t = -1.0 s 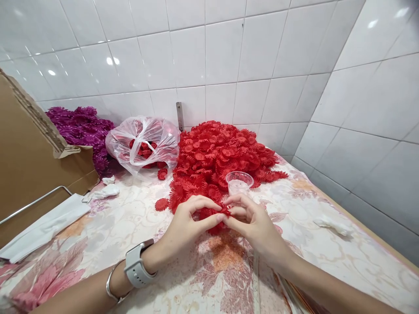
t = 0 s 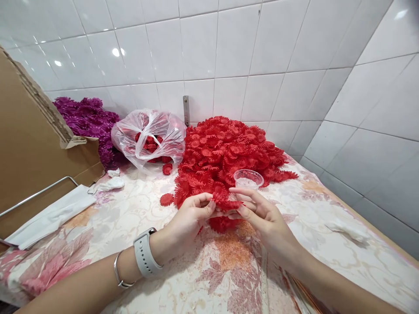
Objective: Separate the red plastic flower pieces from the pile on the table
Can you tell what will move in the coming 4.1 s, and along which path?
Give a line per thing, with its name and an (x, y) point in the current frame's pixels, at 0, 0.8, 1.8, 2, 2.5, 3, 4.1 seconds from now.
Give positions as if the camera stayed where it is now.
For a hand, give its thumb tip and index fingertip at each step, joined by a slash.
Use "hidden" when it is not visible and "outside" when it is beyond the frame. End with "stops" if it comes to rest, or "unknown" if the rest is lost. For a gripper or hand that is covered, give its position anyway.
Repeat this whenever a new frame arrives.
red plastic flower piece: (227, 206) (231, 217) (229, 255) stops
layered red plastic flower piece: (223, 204) (219, 205) (228, 210) (228, 213) (225, 217) (229, 216) (229, 214)
left hand: (226, 203)/(224, 207) (223, 196)/(215, 201) (231, 206)/(225, 208) (234, 208)/(228, 217) (231, 214)/(215, 223) (233, 215)/(214, 221) (231, 208)/(227, 223)
right hand: (236, 203)/(229, 191) (240, 202)/(235, 185) (247, 208)/(231, 200) (247, 209)/(233, 202) (226, 217)/(226, 220) (234, 204)/(234, 215) (239, 216)/(231, 209)

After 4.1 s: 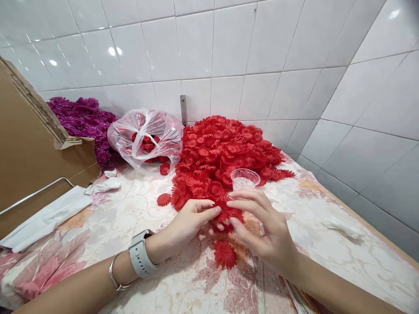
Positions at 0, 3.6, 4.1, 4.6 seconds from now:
left hand: (227, 208)/(223, 223) (217, 214)/(223, 213) (216, 217)/(225, 216) unknown

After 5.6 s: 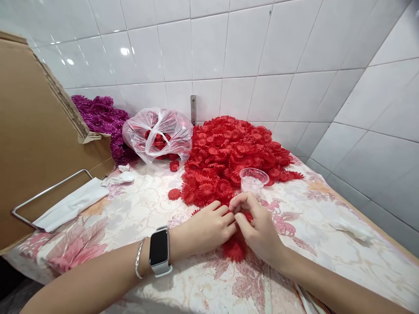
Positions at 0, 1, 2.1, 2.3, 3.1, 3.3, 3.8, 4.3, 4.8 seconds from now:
right hand: (239, 215)/(234, 210) (241, 212)/(235, 206) (240, 213)/(234, 207) (240, 213)/(234, 209) (231, 204)/(229, 206) (241, 209)/(235, 213) (236, 215)/(230, 217) (238, 217)/(232, 221) (239, 217)/(233, 222)

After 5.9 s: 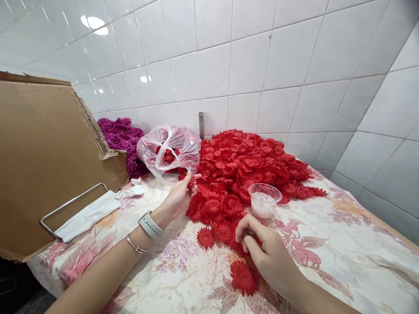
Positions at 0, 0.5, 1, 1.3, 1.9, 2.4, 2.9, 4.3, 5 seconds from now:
small stack of red plastic flowers: (192, 182) (205, 234) (205, 231) (188, 186) (198, 180) (195, 180) (191, 186) (191, 197) (198, 195)
left hand: (194, 170)/(203, 176) (209, 188)/(206, 193) (210, 243)/(213, 217) (196, 195)/(191, 170) (195, 170)/(201, 183) (192, 174)/(197, 169) (187, 173)/(198, 187) (199, 184)/(195, 199) (208, 184)/(205, 198)

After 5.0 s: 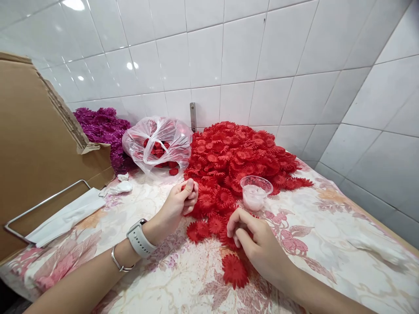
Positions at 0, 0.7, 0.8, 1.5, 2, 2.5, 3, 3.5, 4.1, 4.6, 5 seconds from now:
small stack of red plastic flowers: (187, 191) (195, 190) (195, 193) (222, 218) (234, 224) (233, 222) (234, 223) (227, 226) (225, 234) (230, 227) (229, 233)
left hand: (198, 179)/(195, 193) (199, 179)/(204, 180) (198, 179)/(203, 177) (228, 220)/(223, 228) (207, 199)/(216, 209) (214, 208)/(221, 214) (225, 217)/(230, 210) (232, 221)/(241, 230) (233, 226)/(227, 231) (237, 234)/(240, 224) (243, 243)/(247, 240)
right hand: (240, 235)/(232, 236) (240, 234)/(233, 237) (240, 233)/(232, 236) (226, 227)/(223, 210) (227, 223)/(246, 243) (232, 217)/(256, 240) (233, 223)/(230, 228) (226, 231)/(224, 210) (224, 240)/(216, 222) (225, 232)/(217, 217) (229, 236)/(223, 239)

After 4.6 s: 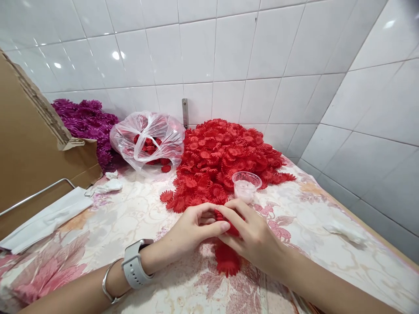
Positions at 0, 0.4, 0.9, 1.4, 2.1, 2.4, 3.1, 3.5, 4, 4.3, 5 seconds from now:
small stack of red plastic flowers: (223, 221) (222, 226) (219, 220) (224, 220) (201, 219) (206, 220) (211, 213) (216, 210) (221, 216) (218, 211) (220, 214)
left hand: (230, 226)/(233, 217) (236, 234)/(239, 231) (224, 219)/(226, 217) (228, 223)/(227, 222) (216, 200)/(212, 210) (212, 212)/(215, 205) (212, 205)/(221, 198) (219, 220)/(220, 193) (226, 228)/(228, 202) (223, 221)/(222, 197) (223, 224)/(224, 206)
right hand: (219, 226)/(211, 212) (223, 229)/(217, 232) (216, 227)/(211, 206) (224, 221)/(214, 215) (241, 173)/(235, 171) (243, 182)/(239, 187) (243, 176)/(238, 179) (242, 179)/(238, 181) (244, 179)/(239, 181) (245, 182)/(238, 184) (247, 177)/(241, 178)

